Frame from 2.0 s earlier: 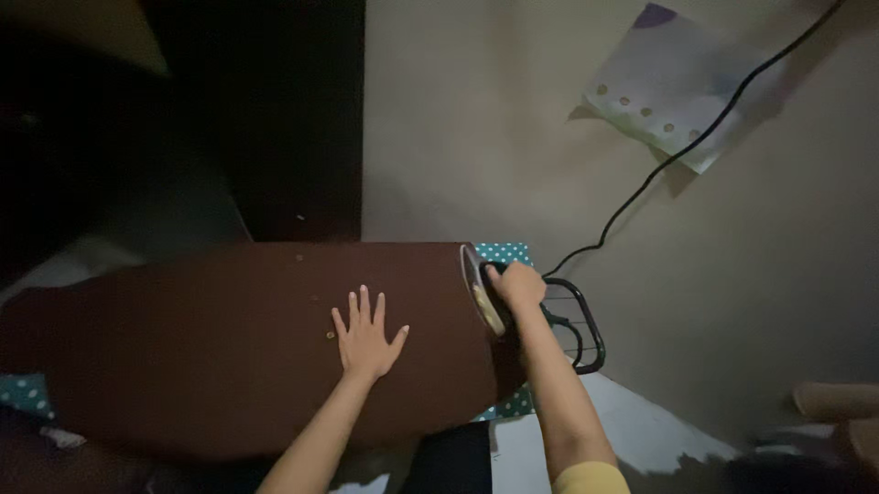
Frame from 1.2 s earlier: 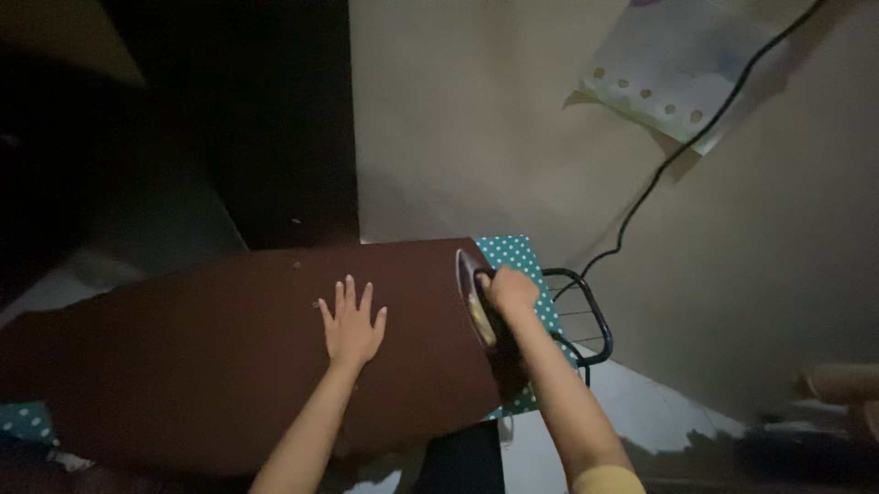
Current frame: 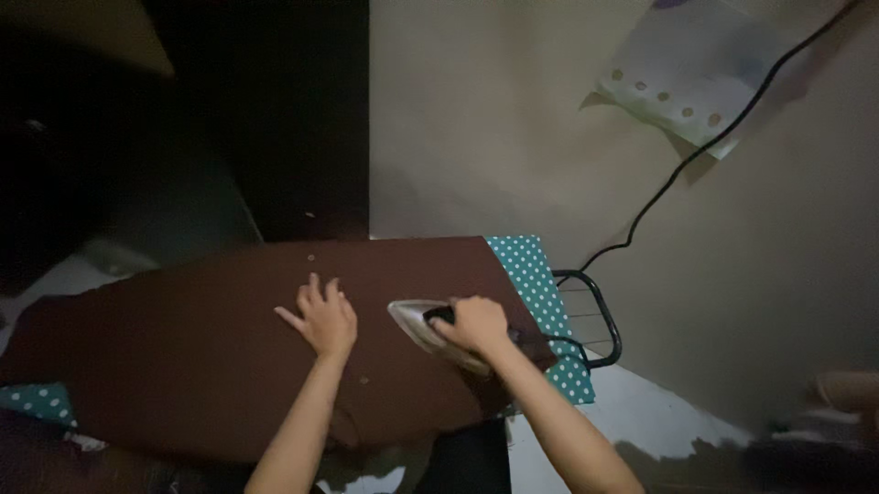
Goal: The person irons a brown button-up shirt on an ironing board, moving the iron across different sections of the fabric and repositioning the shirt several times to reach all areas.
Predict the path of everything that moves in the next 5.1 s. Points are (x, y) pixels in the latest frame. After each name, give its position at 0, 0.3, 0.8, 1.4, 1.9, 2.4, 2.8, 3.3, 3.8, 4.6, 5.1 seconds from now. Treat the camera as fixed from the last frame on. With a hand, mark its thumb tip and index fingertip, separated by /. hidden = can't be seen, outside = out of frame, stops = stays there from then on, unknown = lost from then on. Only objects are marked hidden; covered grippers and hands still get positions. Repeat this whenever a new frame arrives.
black and silver iron: (446, 333) (453, 293) (417, 367) (501, 314) (406, 324) (405, 354) (461, 327) (469, 331) (436, 368) (412, 372) (400, 361)
left hand: (342, 299)/(332, 283) (331, 295)/(300, 286) (328, 293)/(309, 290) (333, 315)/(322, 305) (356, 346)/(337, 314) (355, 360)/(352, 348) (385, 436)/(394, 386) (400, 413)/(412, 396) (397, 421)/(405, 416) (348, 330)/(339, 311) (343, 335)/(335, 316)
right hand: (434, 321)/(458, 308) (440, 270)/(468, 269) (406, 354)/(436, 345) (492, 289)/(516, 296) (396, 302)/(420, 296) (397, 333)/(423, 328) (455, 301)/(482, 299) (461, 303)/(487, 298) (429, 347)/(455, 340) (405, 357)/(432, 351) (392, 344)/(419, 340)

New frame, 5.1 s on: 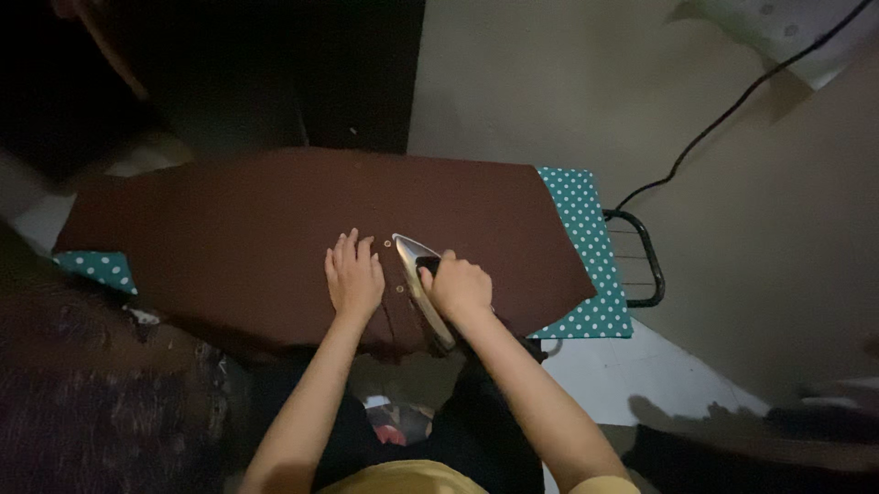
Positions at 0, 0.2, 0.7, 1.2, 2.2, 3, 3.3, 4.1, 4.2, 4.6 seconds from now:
black and silver iron: (430, 288) (473, 277) (575, 274) (552, 293) (517, 314) (493, 308) (486, 304) (535, 306) (496, 313) (483, 306)
brown button-up shirt: (323, 252) (323, 252) (323, 252) (323, 252) (336, 265) (332, 254) (333, 254) (329, 247) stops
left hand: (373, 258)/(367, 239) (374, 262)/(374, 244) (430, 280)/(430, 269) (444, 374)/(434, 370) (429, 337)/(421, 347) (424, 341)/(423, 360) (423, 345)/(421, 362) (424, 344)/(420, 365) stops
right hand: (423, 271)/(450, 270) (471, 254)/(501, 257) (567, 248)/(595, 247) (530, 286)/(554, 274) (493, 309)/(504, 293) (466, 302)/(484, 283) (457, 295)/(481, 280) (511, 288)/(545, 289) (474, 304)/(505, 292) (462, 290)/(495, 284)

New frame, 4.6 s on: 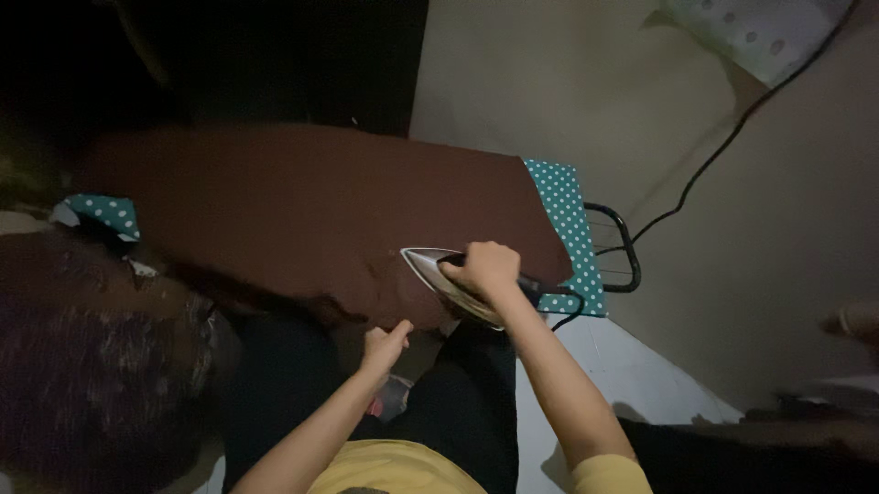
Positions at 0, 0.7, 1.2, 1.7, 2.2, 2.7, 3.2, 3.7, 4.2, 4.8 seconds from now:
black and silver iron: (460, 281) (481, 273) (572, 263) (603, 285) (611, 255) (604, 250) (615, 246) stops
brown button-up shirt: (327, 225) (318, 228) (318, 228) (318, 228) (318, 228) (318, 228) (318, 228) (310, 238) (276, 230) (291, 225)
left hand: (409, 326)/(402, 346) (418, 254)/(409, 269) (497, 268)/(493, 250) (494, 263)/(489, 245) (460, 246)/(455, 221) (428, 251)/(422, 233) (343, 236)/(337, 222) (352, 239)/(343, 230) (370, 209)/(368, 197) (382, 235)/(373, 213)
right hand: (442, 267)/(475, 265) (468, 257)/(496, 267) (562, 243)/(585, 262) (588, 261)/(611, 279) (601, 238)/(625, 245) (609, 230)/(628, 229) (532, 257)/(551, 255) (541, 249)/(540, 254) (491, 209)/(504, 201) (416, 220)/(429, 221)

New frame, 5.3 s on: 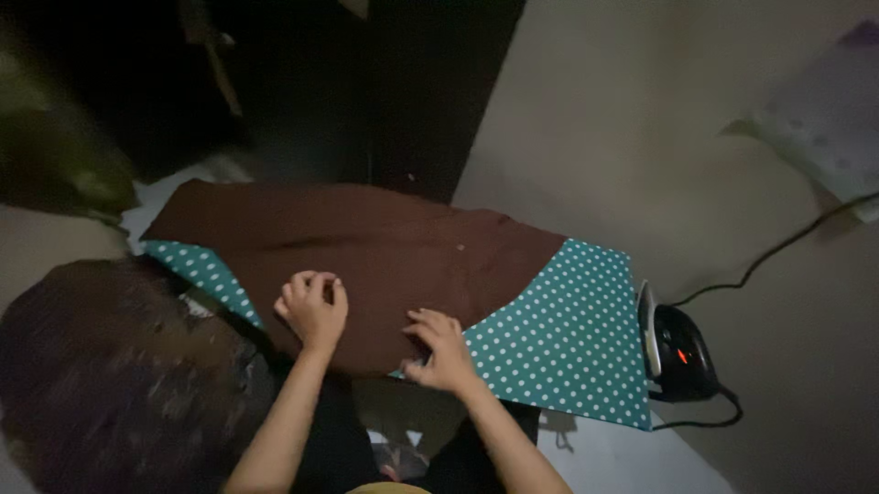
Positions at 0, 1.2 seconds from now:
brown button-up shirt: (350, 270) (436, 274)
left hand: (336, 284)/(331, 281) (387, 314)/(395, 295)
right hand: (410, 362)/(410, 329) (607, 328)/(593, 337)

